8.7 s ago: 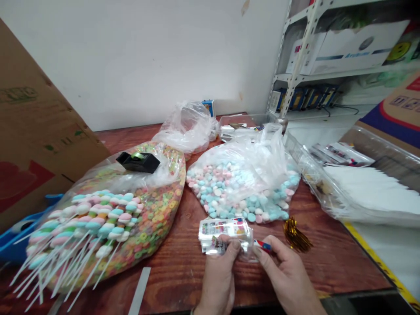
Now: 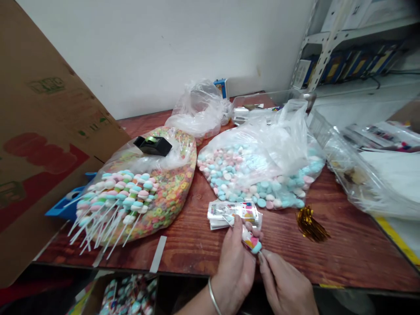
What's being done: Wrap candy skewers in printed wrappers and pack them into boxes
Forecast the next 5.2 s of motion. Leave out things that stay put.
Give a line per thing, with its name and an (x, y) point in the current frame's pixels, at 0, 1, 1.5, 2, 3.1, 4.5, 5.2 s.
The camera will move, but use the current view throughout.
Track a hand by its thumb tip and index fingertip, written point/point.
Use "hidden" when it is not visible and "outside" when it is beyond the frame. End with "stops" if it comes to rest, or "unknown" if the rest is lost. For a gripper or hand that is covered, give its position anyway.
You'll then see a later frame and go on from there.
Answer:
printed clear candy wrapper: (241, 229) (236, 231) (234, 227) (234, 227) (240, 228) (247, 218) (254, 219)
pastel marshmallow skewer: (248, 238) (243, 240) (244, 238) (245, 238) (248, 238) (248, 220) (256, 223)
left hand: (235, 215)/(244, 221) (225, 207)/(232, 212) (239, 214)/(240, 215) (231, 211)/(237, 213) (237, 213)/(244, 218) (258, 228)/(265, 229) (265, 237)/(270, 232)
right hand: (261, 267)/(255, 257) (265, 267)/(258, 285) (265, 265)/(261, 282) (268, 259)/(263, 281) (267, 263)/(264, 272) (263, 248)/(254, 248) (268, 240)/(264, 257)

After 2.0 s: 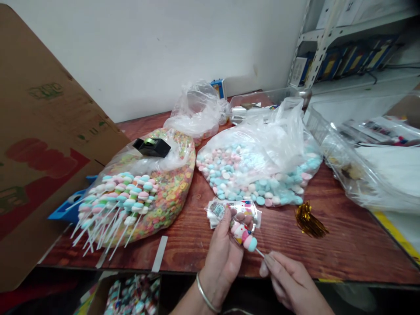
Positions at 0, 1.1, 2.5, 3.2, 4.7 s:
printed clear candy wrapper: (232, 225) (238, 225) (245, 216) (252, 216) (239, 204)
pastel marshmallow skewer: (243, 235) (246, 235) (246, 217) (254, 220) (239, 203)
left hand: (229, 209)/(236, 211) (235, 212)/(242, 216) (256, 225)/(263, 226) (263, 234)/(267, 229) (250, 220)/(247, 219)
right hand: (266, 256)/(262, 277) (265, 259)/(263, 269) (261, 244)/(252, 245) (266, 236)/(262, 253) (328, 217)/(321, 221)

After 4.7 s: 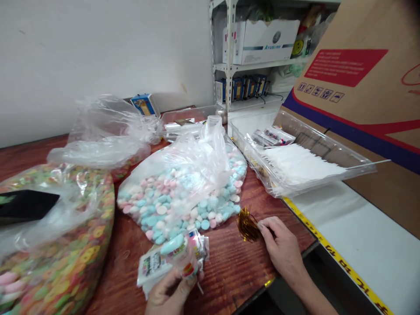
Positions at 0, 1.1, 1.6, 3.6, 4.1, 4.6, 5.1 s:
printed clear candy wrapper: (180, 254) (225, 247) (214, 237) outside hidden hidden hidden
pastel marshmallow skewer: (180, 252) (223, 250) (213, 241) outside hidden hidden hidden
gold twist tie: (255, 225) (212, 270) (214, 263) hidden hidden hidden hidden
printed clear candy wrapper: hidden hidden hidden hidden hidden (168, 268) (179, 260)
left hand: (194, 273)/(194, 267) (207, 279)/(213, 261) (210, 262)/(212, 263) outside unknown
right hand: (262, 225)/(258, 230) (218, 277)/(223, 298) (217, 262)/(220, 272) unknown

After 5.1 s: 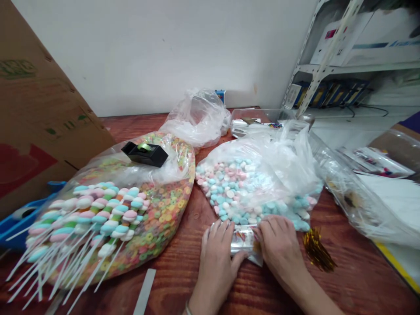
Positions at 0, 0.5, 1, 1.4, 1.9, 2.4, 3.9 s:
printed clear candy wrapper: (241, 236) (263, 247) (262, 260) (252, 247) (258, 249) (255, 255) hidden
left hand: (242, 252)/(236, 224) (265, 250)/(269, 242) (267, 252)/(255, 242) (248, 240)/(245, 246) (263, 247)/(259, 242) (259, 249)/(253, 251) unknown
right hand: (259, 226)/(260, 233) (296, 263)/(294, 250) (285, 266)/(286, 288) (311, 296)/(293, 260) (285, 274)/(273, 265) (282, 282)/(273, 274) (69, 267)/(88, 276)

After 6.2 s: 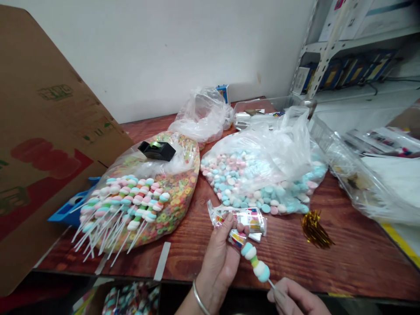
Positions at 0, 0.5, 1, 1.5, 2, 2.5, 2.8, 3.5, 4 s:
printed clear candy wrapper: (227, 227) (228, 229) (229, 231) (235, 228) (249, 234) (247, 228) (250, 224) (262, 220) (255, 218)
pastel marshmallow skewer: hidden hidden hidden (248, 242) (251, 238) (247, 230) (249, 222) (263, 222) (257, 222)
left hand: (233, 216)/(233, 218) (235, 216)/(236, 222) (234, 215)/(238, 219) (235, 216)/(239, 212) (244, 219)/(251, 226) (260, 233)/(273, 237) (259, 234)/(266, 226) (267, 241)/(275, 240) (268, 238)/(268, 233)

